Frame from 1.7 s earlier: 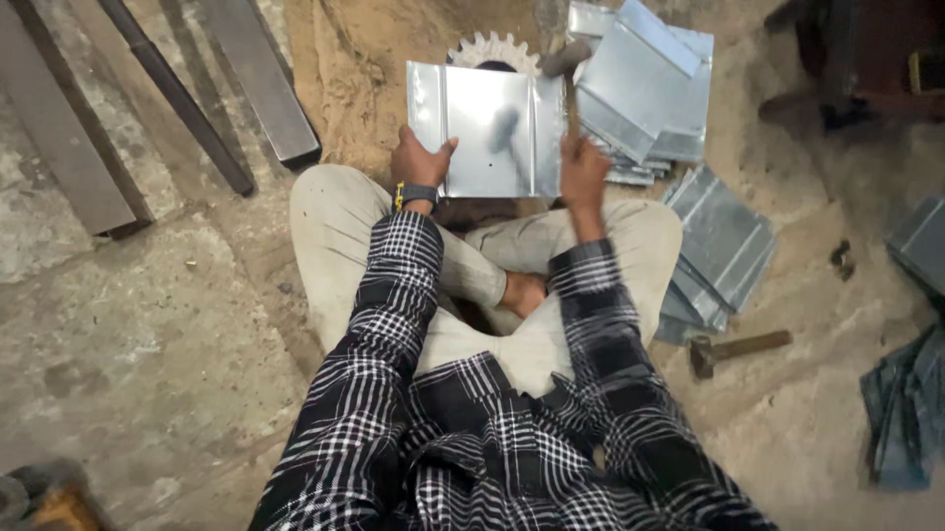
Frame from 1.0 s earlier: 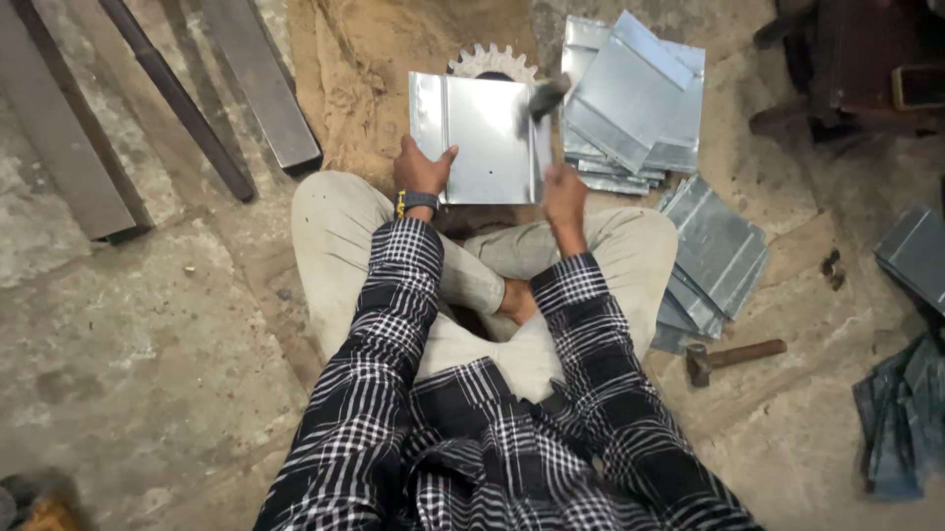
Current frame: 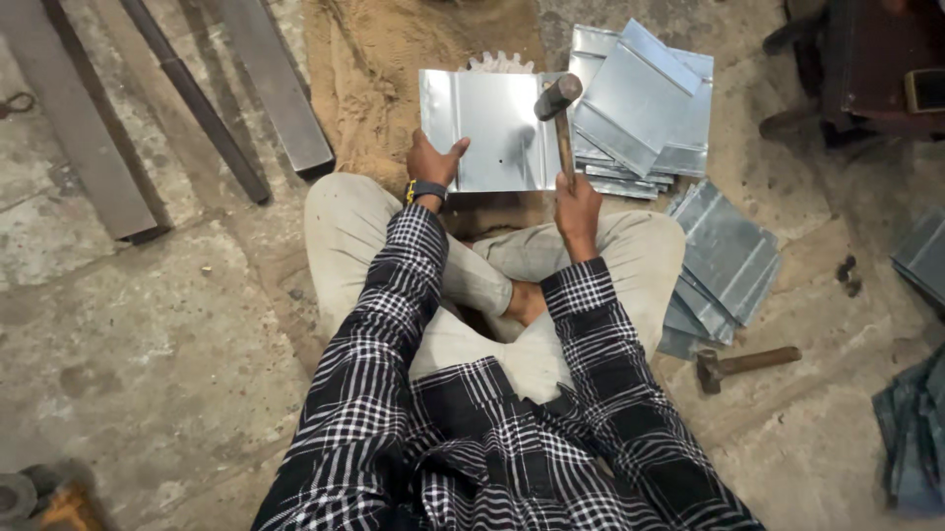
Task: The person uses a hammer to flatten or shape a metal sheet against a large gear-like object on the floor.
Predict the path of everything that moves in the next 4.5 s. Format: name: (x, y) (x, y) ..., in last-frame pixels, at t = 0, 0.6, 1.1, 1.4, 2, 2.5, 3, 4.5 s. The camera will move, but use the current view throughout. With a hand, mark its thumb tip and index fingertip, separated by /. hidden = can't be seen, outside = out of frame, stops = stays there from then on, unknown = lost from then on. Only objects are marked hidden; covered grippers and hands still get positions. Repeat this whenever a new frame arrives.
creased galvanized metal sheet with small hole: (493, 131) (490, 128) (490, 128) (490, 128) (492, 129) (491, 129) (493, 125) (491, 107)
hammer with light wooden handle: (564, 130) (539, 133) (538, 134) (539, 136) (749, 107) (558, 130) (873, 107) (867, 85)
left hand: (464, 138)/(425, 132) (398, 174)/(381, 166) (378, 120)/(387, 118) (407, 114)/(423, 110) (455, 150)/(423, 145) (460, 153)/(424, 149) (458, 147)/(422, 146) (457, 132)/(421, 128)
right hand: (561, 173)/(565, 186) (539, 168)/(547, 180) (538, 170)/(546, 181) (540, 174)/(547, 184) (684, 158)/(664, 154) (562, 133)/(562, 157) (791, 132)/(773, 95) (824, 127)/(766, 112)

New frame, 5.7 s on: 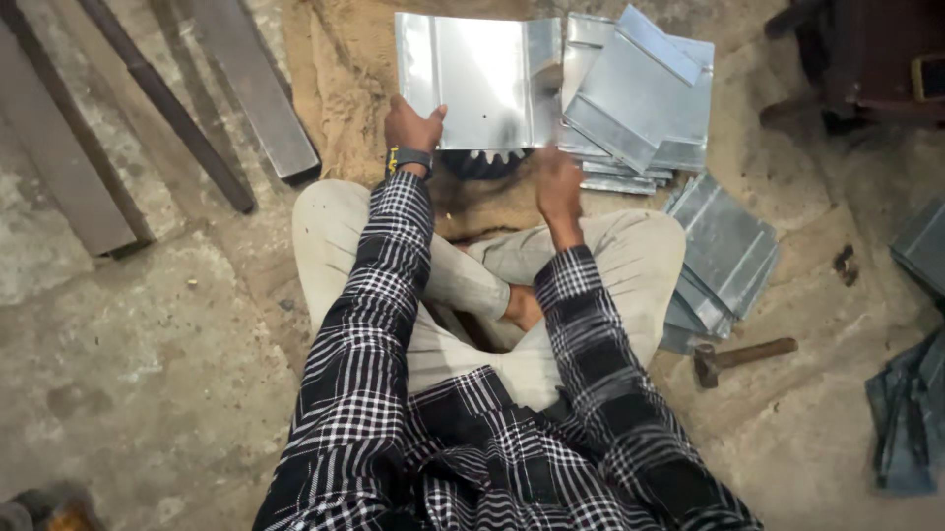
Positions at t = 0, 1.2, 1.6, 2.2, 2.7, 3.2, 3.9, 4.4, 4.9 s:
creased galvanized metal sheet with small hole: (480, 83) (478, 72) (479, 69) (480, 70) (481, 56) (481, 52) (481, 49) (481, 52) (481, 60)
hammer with light wooden handle: (549, 112) (922, 113) (549, 120) (690, 128) (896, 119) (583, 110) (585, 106) (562, 128) (562, 115)
left hand: (444, 108)/(403, 105) (443, 97)/(403, 97) (444, 92)/(405, 92) (445, 90)/(404, 89) (444, 75)/(404, 76) (446, 75)/(404, 72) (445, 67)/(403, 66) stops
right hand: (552, 133)/(553, 137) (869, 169)/(805, 116) (547, 148)/(539, 165) (620, 172)/(620, 146) (853, 166)/(829, 118) (576, 154)/(564, 175) (580, 156)/(569, 172) (556, 162)/(550, 182) (562, 142)/(553, 169)

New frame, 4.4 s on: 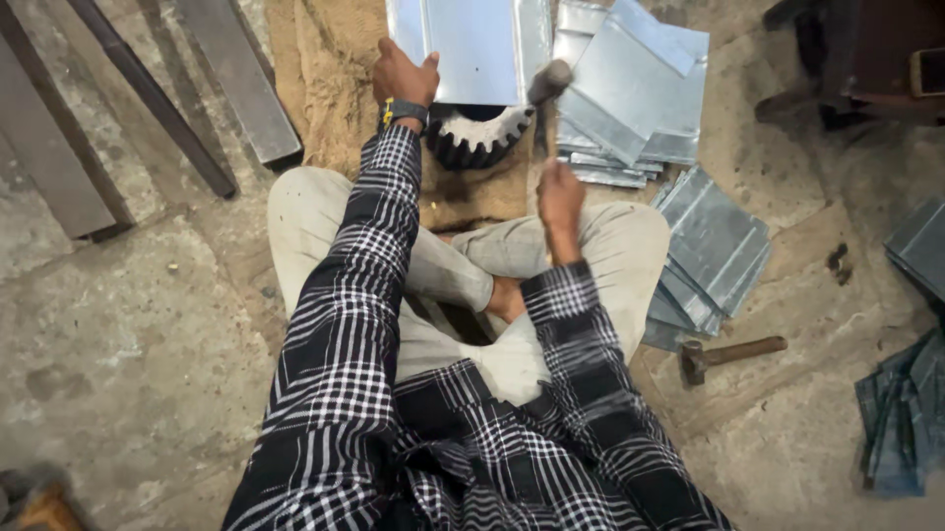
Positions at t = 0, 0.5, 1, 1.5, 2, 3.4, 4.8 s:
creased galvanized metal sheet with small hole: (471, 38) (470, 47) (466, 56) (468, 50) (466, 58) (468, 88) (464, 115)
hammer with light wooden handle: (552, 118) (550, 104) (535, 118) (540, 124) (541, 119) (560, 85) (547, 101)
left hand: (436, 53)/(391, 49) (434, 57)/(385, 50) (433, 74)/(388, 70) (434, 67)/(386, 59) (431, 76)/(386, 71) (431, 112)/(386, 103) (433, 137)/(389, 129)
right hand: (545, 154)/(540, 174) (549, 133)/(541, 160) (536, 149)/(533, 172) (537, 153)/(534, 176) (541, 153)/(531, 177) (553, 136)/(538, 151) (547, 146)/(535, 166)

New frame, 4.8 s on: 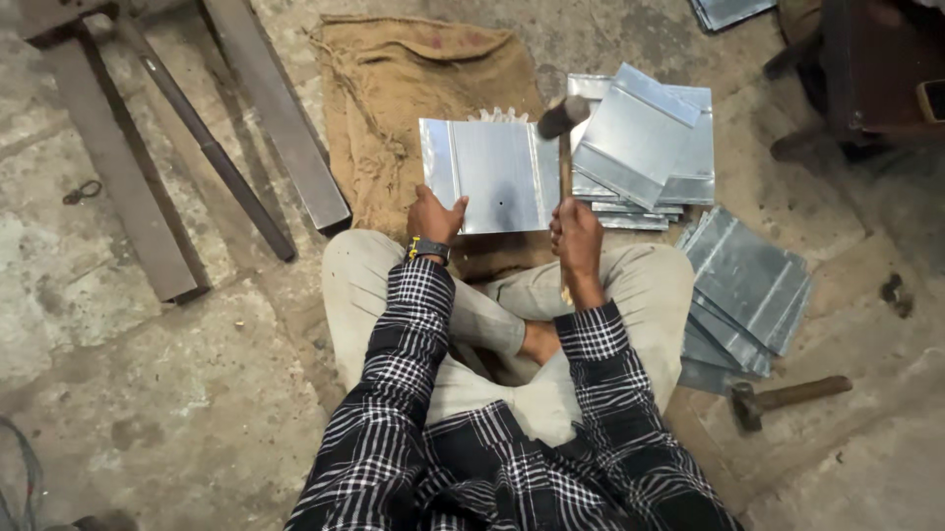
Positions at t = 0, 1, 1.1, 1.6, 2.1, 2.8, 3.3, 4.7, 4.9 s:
creased galvanized metal sheet with small hole: (492, 177) (491, 194) (493, 196) (490, 198) (491, 200) (489, 203) (495, 159) (485, 173) (489, 180)
hammer with light wooden handle: (565, 158) (551, 174) (560, 159) (553, 167) (554, 170) (622, 175) (634, 174) (561, 176) (619, 128)
left hand: (465, 199)/(425, 194) (468, 217)/(429, 214) (467, 218)/(428, 215) (466, 222)/(429, 217) (465, 220)/(427, 215) (451, 178)/(424, 179) (451, 176)/(461, 167) (501, 173)/(487, 139) (500, 183)/(485, 149)
right hand: (569, 198)/(559, 216) (553, 198)/(548, 217) (568, 194)/(555, 216) (560, 194)/(549, 216) (556, 195)/(546, 211) (607, 197)/(601, 202) (617, 197)/(609, 199) (556, 206)/(568, 175) (599, 178)/(626, 146)

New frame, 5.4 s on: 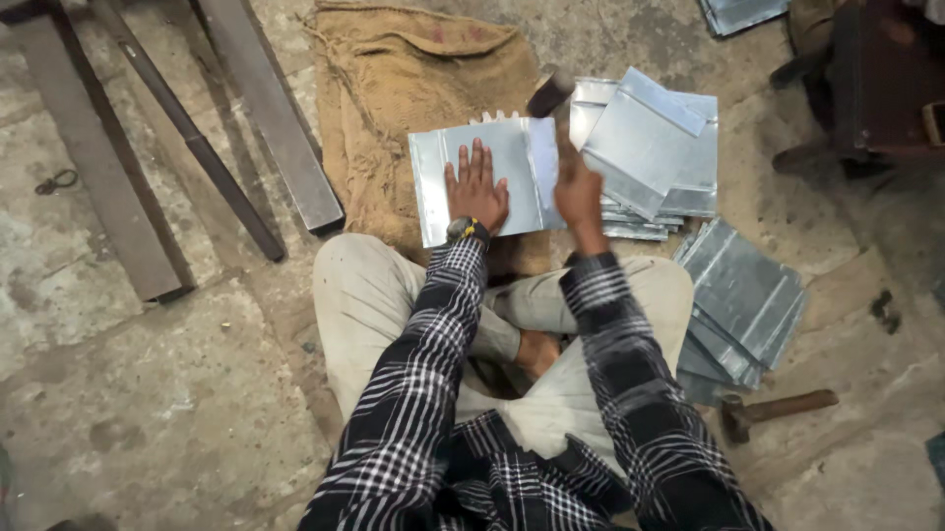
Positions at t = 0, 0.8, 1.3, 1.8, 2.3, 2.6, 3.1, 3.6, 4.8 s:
creased galvanized metal sheet with small hole: (487, 180) (485, 174) (485, 171) (483, 168) (480, 165) (483, 155) (481, 150) (482, 151) (480, 141)
hammer with light wooden handle: (561, 130) (627, 120) (586, 120) (572, 137) (551, 168) (675, 118) (595, 151) (691, 166) (600, 167)
left hand: (503, 183)/(484, 148) (499, 178)/(483, 142) (497, 175)/(482, 136) (496, 172)/(480, 135) (498, 170)/(483, 129) (498, 162)/(487, 119) (496, 152)/(484, 114) (499, 156)/(480, 122) (497, 142)/(482, 106)
right hand: (566, 154)/(577, 117) (608, 169)/(640, 136) (581, 173)/(598, 133) (567, 179)/(577, 138) (559, 189)/(575, 154) (630, 180)/(673, 149) (585, 198)/(611, 160) (632, 197)/(673, 177) (579, 212)/(604, 174)

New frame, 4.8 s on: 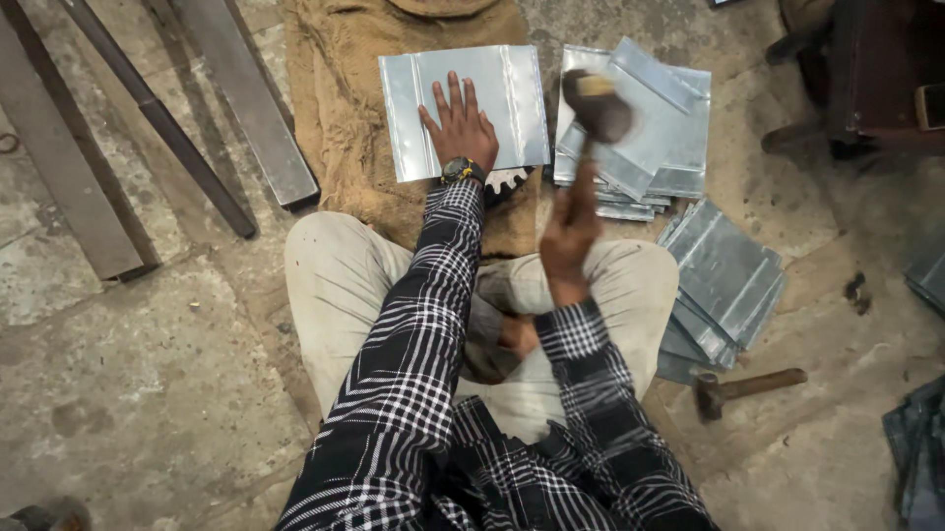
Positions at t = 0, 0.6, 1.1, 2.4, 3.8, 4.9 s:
hammer with light wooden handle: (588, 145) (573, 160) (633, 164) (562, 157) (693, 143) (617, 114)
right hand: (566, 192)/(592, 153) (554, 203)/(575, 168) (584, 218)/(617, 190) (554, 210)/(570, 174) (628, 214)/(670, 190) (596, 191)/(619, 162)

